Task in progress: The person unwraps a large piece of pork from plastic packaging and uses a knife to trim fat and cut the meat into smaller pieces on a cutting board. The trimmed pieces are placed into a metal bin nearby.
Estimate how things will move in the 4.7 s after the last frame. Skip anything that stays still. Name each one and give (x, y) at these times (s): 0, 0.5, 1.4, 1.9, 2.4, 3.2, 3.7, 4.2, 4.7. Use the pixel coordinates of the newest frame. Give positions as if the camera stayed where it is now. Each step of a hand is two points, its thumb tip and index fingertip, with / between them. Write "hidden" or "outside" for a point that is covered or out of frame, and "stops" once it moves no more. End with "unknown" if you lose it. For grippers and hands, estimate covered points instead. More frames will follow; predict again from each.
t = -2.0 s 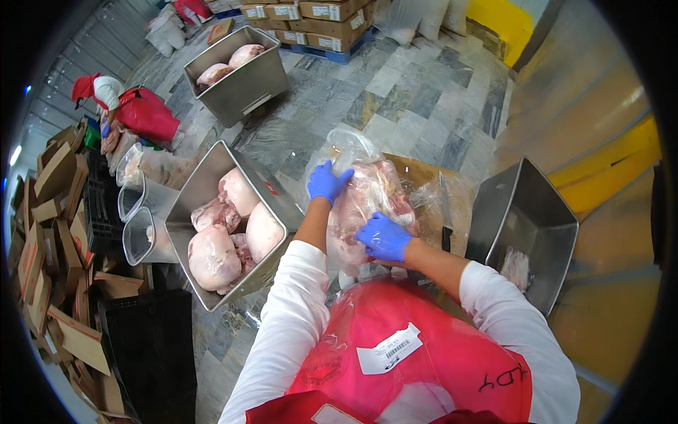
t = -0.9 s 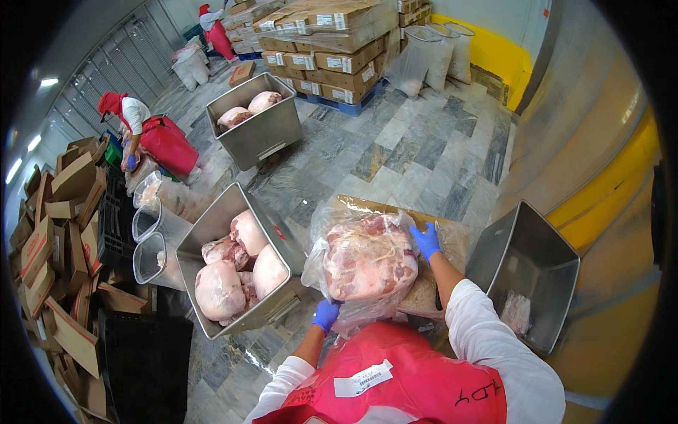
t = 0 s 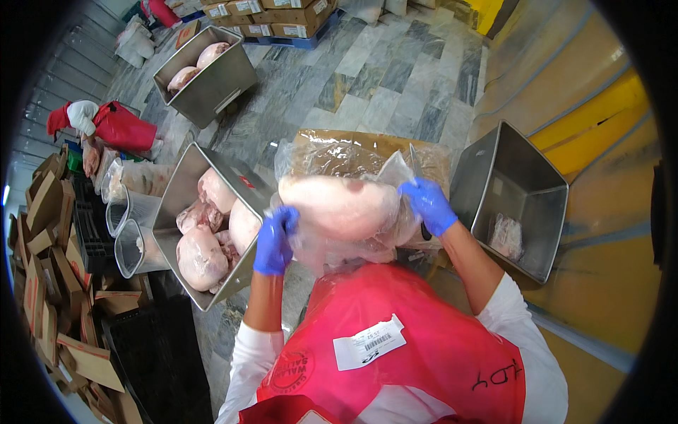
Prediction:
large piece of raw pork: (339, 208) (345, 177) (342, 173) (343, 173) (343, 173) (338, 183) (352, 175) (351, 181) (359, 171)
clear plastic wrap: (341, 231) (336, 250) (342, 225) (345, 244) (337, 227) (297, 212) (268, 230) (276, 232) (286, 228)
white and blue label: hidden (343, 169) (345, 163) (341, 149) (342, 233) hidden hidden hidden hidden
left hand: (286, 210)/(293, 217) (290, 283)/(299, 284) (318, 225)/(335, 225) (343, 265)/(350, 259) (336, 228)/(345, 229) (250, 207)/(254, 224) (162, 274)/(169, 278) (194, 294)/(198, 291) (223, 248)/(219, 234)
right hand: (403, 188)/(403, 192) (401, 255)/(411, 258) (352, 183)/(350, 159) (352, 158)/(346, 154) (346, 253)/(343, 249) (357, 171)/(359, 155) (376, 183)/(377, 149) (332, 106)/(335, 105) (357, 221)/(352, 209)

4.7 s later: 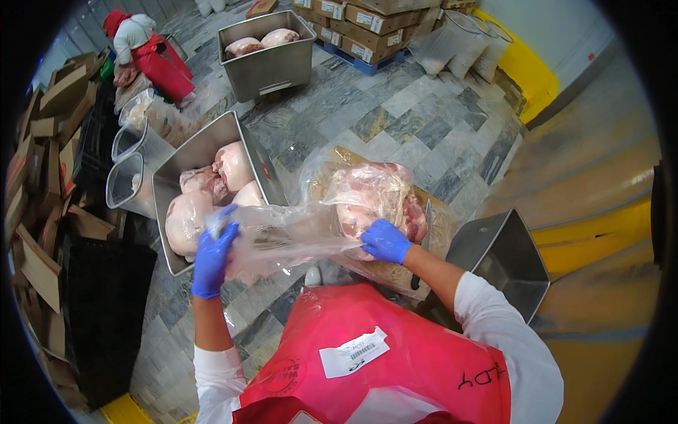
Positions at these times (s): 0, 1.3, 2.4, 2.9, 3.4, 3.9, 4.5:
large piece of raw pork: (379, 206) (368, 221) (364, 214) (368, 220) (357, 218) (365, 215) (360, 229)
clear plastic wrap: (299, 231) (353, 217) (352, 211) (355, 230) (347, 238) (355, 248) (348, 224)
left hand: (235, 226)/(235, 210) (330, 232)/(326, 234) (338, 169)/(322, 172) (332, 216)/(330, 209) (320, 253)/(321, 235) (332, 244)/(334, 242) (318, 194)/(326, 193)
right hand: (362, 249)/(361, 237) (378, 180)/(380, 174) (378, 205)/(391, 192) (390, 244)/(398, 243) (399, 247)/(395, 248) (403, 247)/(403, 250) (405, 206)/(405, 206)

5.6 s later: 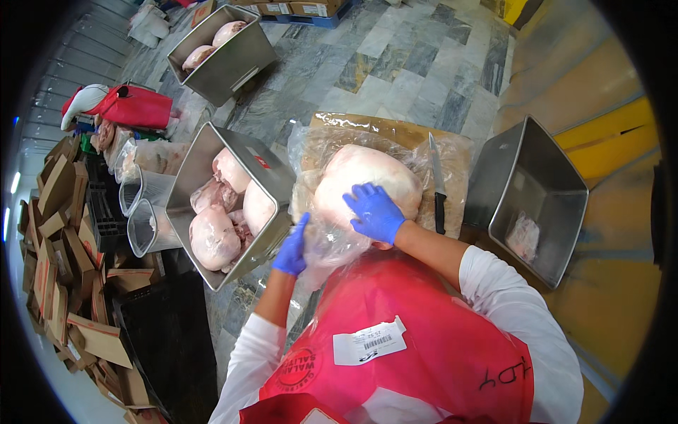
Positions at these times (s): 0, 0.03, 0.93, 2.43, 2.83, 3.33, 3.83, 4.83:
large piece of raw pork: (368, 189) (366, 188) (372, 190) (371, 184) (370, 181) (365, 181) (375, 183) (378, 178)
clear plastic wrap: (331, 238) (334, 242) (345, 218) (354, 188) (344, 175) (316, 145) (327, 129) (337, 189)
left hand: (308, 219)/(319, 218) (315, 217)/(326, 219) (306, 207)/(310, 206) (324, 238)/(319, 224) (303, 213)/(299, 204) (207, 161)/(199, 145) (256, 136)/(259, 122) (299, 193)/(294, 180)
right hand: (354, 225)/(349, 198) (352, 227)/(345, 205) (392, 165)/(398, 163) (363, 104)/(363, 99) (381, 100)/(374, 90) (448, 96)/(444, 99) (315, 19)/(298, 9) (386, 155)/(386, 157)

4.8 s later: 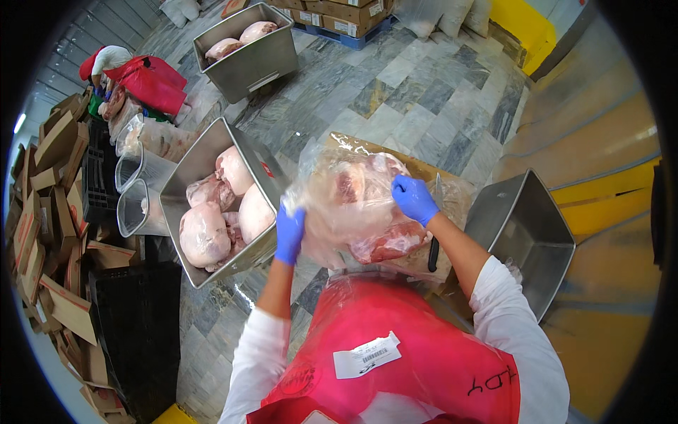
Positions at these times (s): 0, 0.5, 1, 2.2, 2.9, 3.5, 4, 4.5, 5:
clear plastic wrap: (341, 212) (365, 179) (354, 194) (315, 201) (335, 218) (321, 212) (325, 207) (320, 212) (332, 215)
black-handled knife: (435, 235) (435, 235) (435, 235) (435, 235) (435, 235) (435, 235) (435, 235) (453, 223) (429, 240)
left hand: (303, 209)/(300, 196) (356, 148)/(358, 141) (331, 184)/(330, 178) (238, 204)/(243, 198) (349, 186)/(338, 176) (376, 237)/(374, 189) (380, 212)/(377, 194) (373, 231)/(387, 212) (387, 229)/(399, 214)
right hand: (395, 188)/(394, 189) (390, 201)/(389, 203) (377, 172)/(377, 164) (406, 238)/(407, 239) (348, 229)/(339, 207) (385, 215)/(385, 210) (417, 245)/(423, 237) (439, 255)/(449, 247) (448, 293)/(451, 270)

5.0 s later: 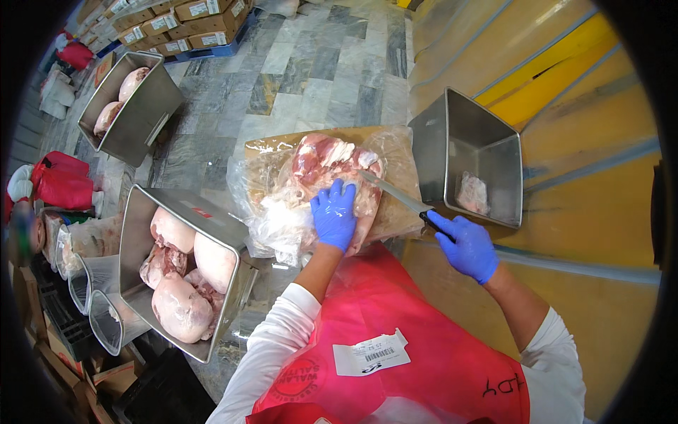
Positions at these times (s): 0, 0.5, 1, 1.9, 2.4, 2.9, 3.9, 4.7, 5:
clear plastic wrap: (288, 223) (288, 222) (285, 217) (281, 220) (282, 218) (275, 217) (283, 215) (276, 213) (277, 213)
black-handled knife: (408, 201) (405, 175) (402, 192) (399, 201) (385, 198) (357, 183) (382, 197) (398, 197) (399, 180)
left hand: (347, 208)/(352, 188) (349, 207)/(354, 190) (350, 212)/(354, 192) (345, 207)/(345, 186) (348, 208)/(348, 187) (344, 207)/(338, 188) (350, 208)/(348, 189) (343, 199)/(336, 185) (343, 200)/(338, 186)
right hand: (440, 237)/(431, 215) (444, 191)/(429, 181) (434, 216)/(424, 198) (423, 232)/(420, 213) (407, 233)/(405, 211) (379, 220)/(379, 197) (402, 230)/(402, 210) (428, 234)/(425, 208) (434, 203)/(428, 187)

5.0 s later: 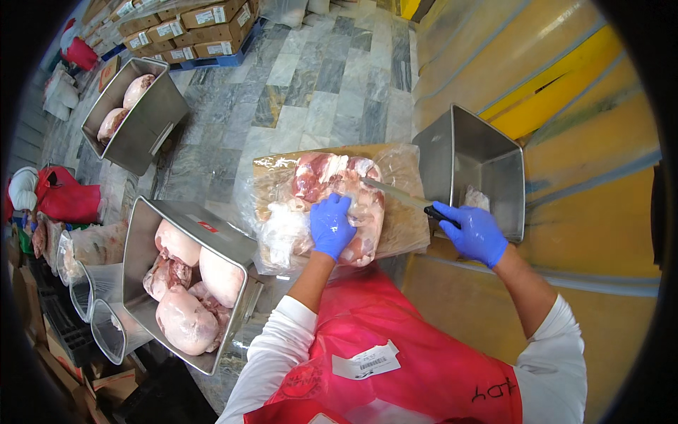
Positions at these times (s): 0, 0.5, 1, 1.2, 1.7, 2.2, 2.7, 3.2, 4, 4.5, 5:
clear plastic wrap: (287, 231) (290, 228) (283, 230) (281, 230) (284, 209) (284, 232) (286, 233) (287, 229) (288, 232) (284, 224) (284, 222)
black-handled knife: (410, 201) (392, 186) (380, 209) (405, 201) (410, 197) (398, 182) (395, 174) (391, 176) (381, 212) (394, 203) (374, 163)
left hand: (353, 218)/(348, 205) (356, 221)/(356, 206) (344, 210)/(337, 196) (343, 217)/(340, 201) (298, 188)/(300, 179) (345, 220)/(340, 205) (349, 226)/(343, 209) (347, 220)/(342, 207) (349, 224)/(340, 209) (298, 194)/(299, 193) (302, 194)/(305, 192)
right hand: (444, 224)/(438, 208) (420, 204)/(418, 195) (400, 243)/(401, 222) (433, 230)/(430, 213) (438, 223)/(432, 207) (425, 193)/(421, 185) (425, 184)/(415, 173) (419, 185)/(420, 184) (399, 243)/(399, 222) (426, 227)/(421, 210) (405, 162)/(399, 156)

